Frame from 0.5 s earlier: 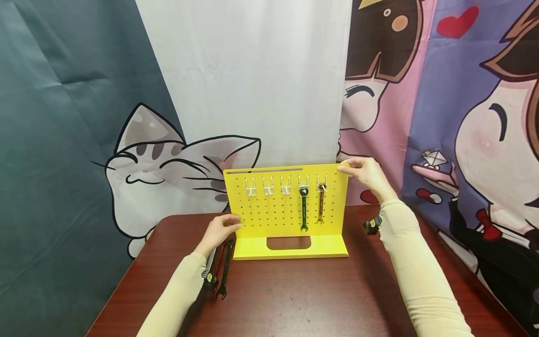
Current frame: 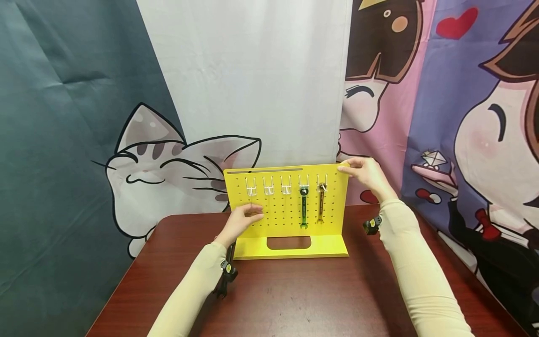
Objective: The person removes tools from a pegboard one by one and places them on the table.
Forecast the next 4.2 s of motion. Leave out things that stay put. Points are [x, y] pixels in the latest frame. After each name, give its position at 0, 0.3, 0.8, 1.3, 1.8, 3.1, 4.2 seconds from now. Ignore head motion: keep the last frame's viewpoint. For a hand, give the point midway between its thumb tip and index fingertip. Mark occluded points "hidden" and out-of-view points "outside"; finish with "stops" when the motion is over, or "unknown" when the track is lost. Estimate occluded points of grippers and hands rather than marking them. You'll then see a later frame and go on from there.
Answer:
green combination wrench: [304, 208] [304, 208] [304, 208] [305, 210] [305, 210] [305, 211] [280, 219]
left hand: [263, 214] [279, 213] [302, 207] [306, 205] [306, 206] [307, 207] [281, 214]

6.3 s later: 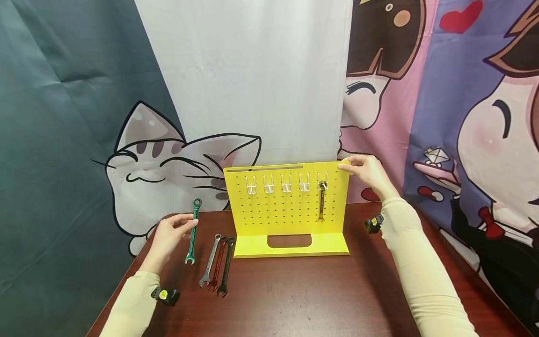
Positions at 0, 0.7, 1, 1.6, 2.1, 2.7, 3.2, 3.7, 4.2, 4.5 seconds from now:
green combination wrench: [194, 231] [199, 245] [200, 250] [203, 257] [201, 259] stops
left hand: [193, 219] [200, 235] [201, 240] [204, 247] [203, 250] stops

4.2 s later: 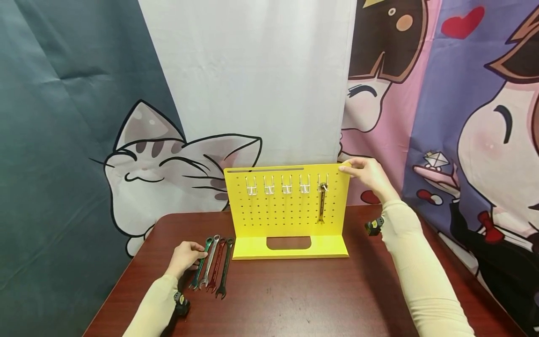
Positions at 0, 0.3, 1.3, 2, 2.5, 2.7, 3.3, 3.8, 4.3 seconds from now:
left hand: [204, 254] [203, 255] [213, 238] [255, 213] [279, 205] [288, 203] [308, 201] [319, 201] [326, 201]

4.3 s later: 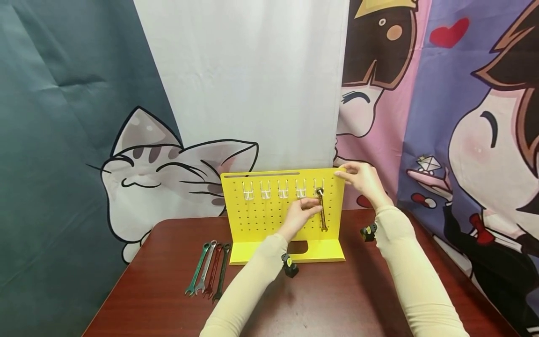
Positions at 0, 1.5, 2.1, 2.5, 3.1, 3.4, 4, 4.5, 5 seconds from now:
gold combination wrench: [323, 210] [320, 214] [324, 218] [321, 219] [303, 210] [293, 208] [260, 201] [230, 197] [207, 198]
left hand: [322, 205] [323, 206] [327, 210] [325, 211] [306, 200] [294, 197] [259, 189] [226, 184] [202, 186]

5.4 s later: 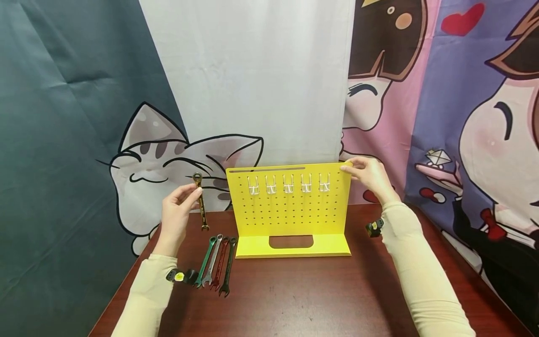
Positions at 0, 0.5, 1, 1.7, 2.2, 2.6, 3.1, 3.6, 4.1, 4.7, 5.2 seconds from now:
gold combination wrench: [201, 202] [198, 213] [196, 222] [195, 236] [195, 245] [197, 248] [198, 253] [200, 254] stops
left hand: [197, 188] [196, 197] [194, 206] [197, 221] [196, 232] [197, 236] [199, 241] unknown

